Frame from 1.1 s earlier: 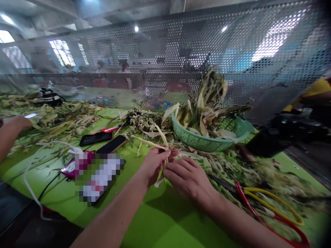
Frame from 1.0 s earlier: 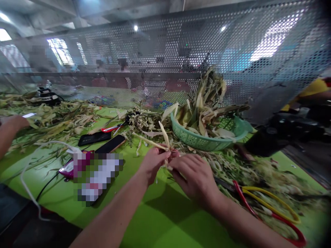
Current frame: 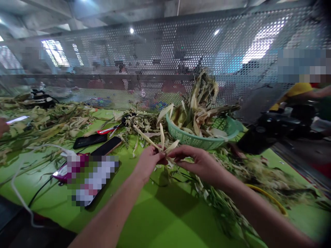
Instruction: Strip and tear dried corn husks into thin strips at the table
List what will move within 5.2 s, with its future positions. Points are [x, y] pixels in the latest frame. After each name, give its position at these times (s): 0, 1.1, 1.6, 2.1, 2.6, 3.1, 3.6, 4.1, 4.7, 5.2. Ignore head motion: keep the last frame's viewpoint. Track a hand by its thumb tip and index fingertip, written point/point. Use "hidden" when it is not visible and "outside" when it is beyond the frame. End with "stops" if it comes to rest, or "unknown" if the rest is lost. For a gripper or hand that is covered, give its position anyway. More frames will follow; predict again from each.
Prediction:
pale dried corn husk piece: [164, 152] [172, 154] [169, 154] [170, 157] [171, 156] [174, 152] [174, 151] [169, 150] [173, 153] [174, 154]
left hand: [169, 153]/[166, 150] [178, 157]/[178, 159] [174, 155]/[176, 155] [172, 168]/[173, 171] [171, 165]/[173, 165] [178, 156]/[175, 151] [177, 155]/[176, 152] [170, 151]/[170, 153] [177, 156]/[175, 156] [175, 156]/[173, 157]
right hand: [178, 161]/[169, 156] [177, 153]/[181, 154] [177, 154]/[176, 154] [172, 159]/[177, 157] [170, 158]/[173, 157] [179, 149]/[182, 151] [178, 149]/[181, 150] [187, 145]/[185, 141] [179, 152]/[179, 159] [181, 154]/[186, 164]

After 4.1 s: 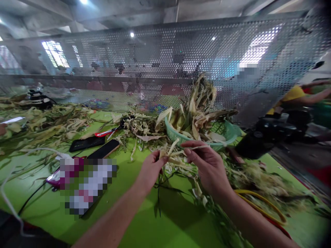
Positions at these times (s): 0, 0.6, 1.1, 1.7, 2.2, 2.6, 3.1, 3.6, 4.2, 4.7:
pale dried corn husk piece: [168, 155] [171, 158] [172, 159] [169, 159] [170, 162] [169, 164] [180, 168] [179, 163] [169, 158] [167, 157]
left hand: [169, 155]/[168, 157] [175, 161]/[173, 161] [173, 161]/[172, 162] [171, 165]/[167, 166] [174, 167]/[172, 167] [171, 177]/[171, 177] [188, 185]/[184, 181] [178, 165]/[177, 168] [168, 153]/[169, 155] [166, 152]/[166, 157]
right hand: [186, 150]/[184, 146] [178, 157]/[178, 164] [180, 159]/[185, 170] [177, 160]/[180, 163] [175, 160]/[172, 159] [176, 168]/[175, 169] [177, 151]/[176, 151] [182, 155]/[183, 152] [178, 157]/[177, 155] [179, 157]/[181, 161]

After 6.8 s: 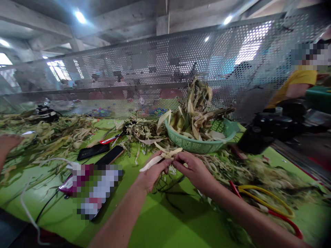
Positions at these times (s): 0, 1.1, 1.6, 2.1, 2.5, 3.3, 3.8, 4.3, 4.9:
pale dried corn husk piece: [169, 156] [173, 157] [175, 160] [170, 154] [170, 156] [177, 163] [174, 160] [167, 155] [166, 152]
left hand: [173, 159]/[170, 157] [168, 154]/[171, 164] [172, 157]/[174, 158] [168, 154]/[171, 158] [171, 155]/[169, 159] [186, 169]/[186, 169] [175, 160]/[177, 162] [165, 153]/[166, 155] [167, 155]/[164, 152]
right hand: [174, 161]/[179, 167] [179, 152]/[177, 156] [180, 152]/[179, 153] [175, 158]/[174, 166] [174, 163]/[177, 170] [178, 158]/[180, 160] [182, 151]/[181, 150] [174, 158]/[177, 164] [169, 167]/[171, 162]

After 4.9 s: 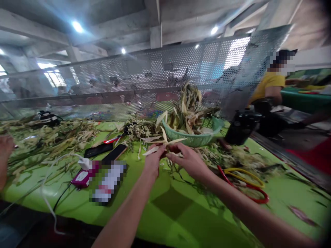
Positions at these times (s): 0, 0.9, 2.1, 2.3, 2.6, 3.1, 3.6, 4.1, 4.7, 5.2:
pale dried corn husk piece: [165, 143] [152, 163] [173, 165] [174, 167] [178, 170] [181, 171] [175, 171] [177, 170] [168, 163] [174, 165]
left hand: [166, 145]/[164, 144] [152, 160]/[149, 158] [173, 172]/[169, 168] [174, 172]/[171, 168] [177, 175]/[176, 171] [181, 179]/[182, 176] [179, 176]/[184, 174] [178, 175]/[180, 176] [169, 165]/[168, 167] [175, 171]/[172, 166]
right hand: [168, 155]/[170, 152] [167, 183]/[171, 184] [183, 166]/[184, 158] [182, 166]/[182, 161] [182, 167]/[182, 170] [184, 163]/[186, 167] [178, 168]/[177, 167] [181, 164]/[180, 163] [175, 167]/[177, 172] [177, 167]/[176, 168]

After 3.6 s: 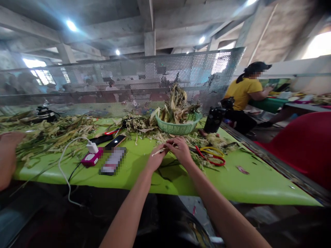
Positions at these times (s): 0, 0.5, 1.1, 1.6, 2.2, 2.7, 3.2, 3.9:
left hand: [168, 149]/[172, 148] [168, 148]/[169, 150] [161, 142]/[160, 145] [165, 145]/[164, 144] [163, 144]/[163, 146] [163, 143]/[163, 143] [163, 144]/[163, 143] [161, 143]/[161, 145]

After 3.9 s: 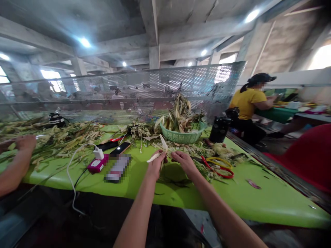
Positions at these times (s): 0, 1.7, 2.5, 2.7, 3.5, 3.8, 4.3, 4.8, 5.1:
pale dried corn husk piece: [165, 152] [166, 155] [169, 153] [168, 152] [172, 155] [172, 156] [166, 154] [167, 156] [169, 156]
left hand: [166, 152]/[165, 154] [166, 153]/[166, 156] [168, 153]/[167, 155] [167, 153]/[165, 154] [172, 157]/[172, 157] [176, 161]/[174, 158] [167, 153]/[165, 156] unknown
right hand: [171, 153]/[171, 159] [165, 166]/[160, 166] [173, 155]/[172, 154] [173, 157]/[171, 149] [172, 155]/[176, 160] [173, 154]/[174, 157] [168, 159]/[170, 158] [171, 157]/[171, 157] [169, 158]/[169, 159]

